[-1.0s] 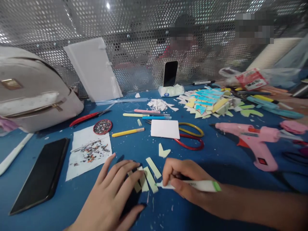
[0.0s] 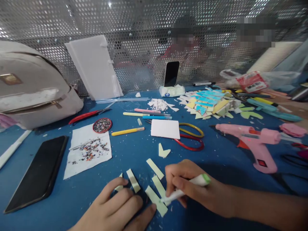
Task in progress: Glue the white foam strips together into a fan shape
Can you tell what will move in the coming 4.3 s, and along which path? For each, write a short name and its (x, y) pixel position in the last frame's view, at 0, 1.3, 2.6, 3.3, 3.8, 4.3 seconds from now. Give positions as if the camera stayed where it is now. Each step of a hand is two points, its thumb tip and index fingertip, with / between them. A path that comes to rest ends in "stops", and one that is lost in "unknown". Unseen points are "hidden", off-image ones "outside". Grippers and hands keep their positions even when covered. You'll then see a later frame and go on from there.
white marker with green end: (186, 188) (178, 182) (188, 186) (188, 185) (184, 176) (190, 183)
left hand: (142, 216)/(156, 206) (143, 214)/(156, 207) (145, 226)/(157, 213) (145, 218)/(157, 211) (146, 217)/(158, 208) (137, 213)/(145, 207)
right hand: (167, 178)/(169, 196) (169, 176)/(167, 195) (171, 177)/(179, 193) (174, 173)/(175, 187) (173, 167)/(171, 177) (176, 181)/(164, 186)

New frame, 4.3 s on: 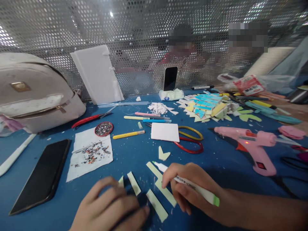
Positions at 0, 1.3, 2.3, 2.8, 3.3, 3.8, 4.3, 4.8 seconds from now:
white marker with green end: (188, 184) (183, 191) (186, 188) (185, 203) (186, 182) (186, 184) (187, 188) (183, 215)
pale green foam strip: (134, 184) (143, 206) (152, 203) (151, 209) stops
pale green foam strip: (157, 205) (154, 203) (150, 191) (150, 190) (150, 190) (153, 191) (153, 195) (149, 188)
pale green foam strip: (166, 192) (152, 180) (149, 174) stops
left hand: (137, 213)/(145, 208) (134, 205)/(143, 190) (136, 205)/(148, 200) (132, 208)/(148, 199) (125, 192)/(143, 191) (127, 193)/(145, 190) (128, 193)/(144, 186) (122, 194)/(125, 167)
right hand: (175, 183)/(163, 188) (175, 199)/(161, 205) (171, 186)/(166, 198) (173, 206)/(162, 218) (172, 179)/(167, 194) (172, 182)/(166, 194) (174, 188)/(168, 202) outside

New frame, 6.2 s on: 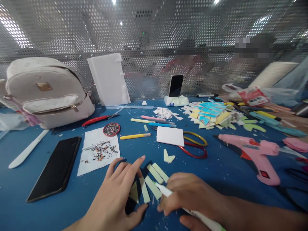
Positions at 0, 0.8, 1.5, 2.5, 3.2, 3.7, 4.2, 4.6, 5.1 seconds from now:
white marker with green end: (189, 209) (172, 171) (171, 172) (170, 161) (170, 172) (174, 147) (168, 155) (166, 162) (165, 164)
pale green foam strip: (144, 189) (144, 189) (144, 189) (149, 201) (148, 196) (144, 188) stops
pale green foam strip: (155, 174) (155, 174) (161, 182) hidden hidden (161, 183) stops
pale green foam strip: (161, 172) (164, 175) (167, 183) stops
foam triangle with black dot: (134, 192) (133, 190) (133, 190) (133, 190) (133, 190) (133, 190) (135, 182) (145, 194) (144, 196)
left hand: (137, 197)/(144, 158) (138, 192)/(144, 155) (143, 191)/(148, 153) (144, 212)/(137, 163) (142, 205)/(133, 159) (140, 199)/(143, 156) (131, 185)/(139, 152) (143, 201)/(138, 154) (144, 202)/(136, 156)
right hand: (179, 220)/(166, 217) (167, 187)/(157, 171) (167, 201)/(160, 177) (158, 182)/(161, 180) (162, 185)/(161, 183) (167, 163)/(166, 158) (163, 170)/(161, 165) (156, 182)/(157, 173) (152, 190)/(156, 177)

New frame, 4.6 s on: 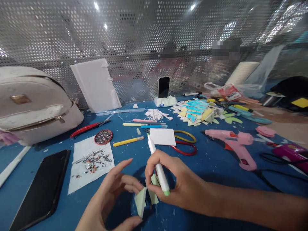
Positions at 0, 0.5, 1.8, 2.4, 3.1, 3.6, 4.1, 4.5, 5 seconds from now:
white marker with green end: (158, 166) (158, 168) (163, 150) (139, 153) (143, 155) (176, 168) (222, 187) (172, 133) (164, 130)
foam triangle with black dot: (141, 202) (140, 204) (126, 179) (124, 192) (125, 192) (127, 194) (126, 200) stops
left hand: (139, 209)/(131, 161) (140, 211)/(129, 163) (121, 183)/(128, 156) (121, 192)/(127, 165) (123, 193)/(129, 168) (123, 193)/(130, 170) (127, 199)/(135, 174) (133, 197)/(139, 178) (147, 165)/(152, 160)
right hand: (150, 187)/(151, 178) (147, 196)/(150, 183) (153, 167)/(157, 158) (137, 170)/(136, 162) (143, 172)/(139, 167) unknown

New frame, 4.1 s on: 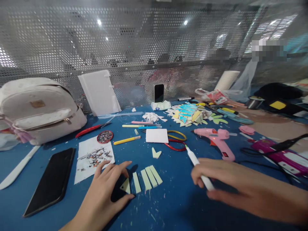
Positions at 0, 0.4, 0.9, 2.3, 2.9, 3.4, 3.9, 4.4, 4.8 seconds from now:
white marker with green end: (200, 169) (164, 131) (158, 129) (171, 115) hidden hidden (179, 128) (191, 128) (192, 131)
left hand: (125, 186)/(132, 163) (131, 182)/(136, 166) (142, 156)/(146, 152) (156, 160)/(157, 158) (154, 155)/(155, 156) (146, 152)/(142, 156) (159, 185)/(151, 183) (157, 171)/(153, 175) (146, 160)/(144, 164)
right hand: (204, 193)/(200, 194) (170, 146)/(166, 149) (160, 140)/(160, 144) (164, 131)/(164, 133) (155, 161)/(151, 157) (158, 160)/(157, 161) (167, 141)/(166, 142) (176, 142)/(176, 142) (177, 144)/(177, 146)

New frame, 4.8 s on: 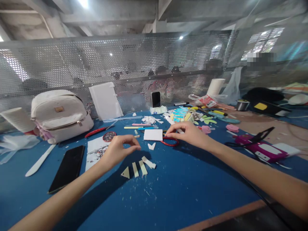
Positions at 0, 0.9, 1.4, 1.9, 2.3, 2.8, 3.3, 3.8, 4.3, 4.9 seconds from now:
white marker with green end: (170, 121) (143, 141) (145, 149) stops
left hand: (142, 146)/(140, 149) (135, 143)/(132, 143) (135, 137)/(134, 137) (135, 130)/(133, 129) (139, 128)/(137, 132) (138, 131)/(137, 134) (153, 133)/(152, 136) (147, 136)/(145, 140) stops
right hand: (165, 135)/(166, 137) (150, 151)/(143, 151) (152, 146)/(141, 137) (150, 134)/(149, 137) (157, 139)/(154, 140) (158, 135)/(157, 139) (156, 127)/(155, 130) (165, 139)/(166, 143) (162, 141)/(164, 145) (165, 133)/(170, 137)

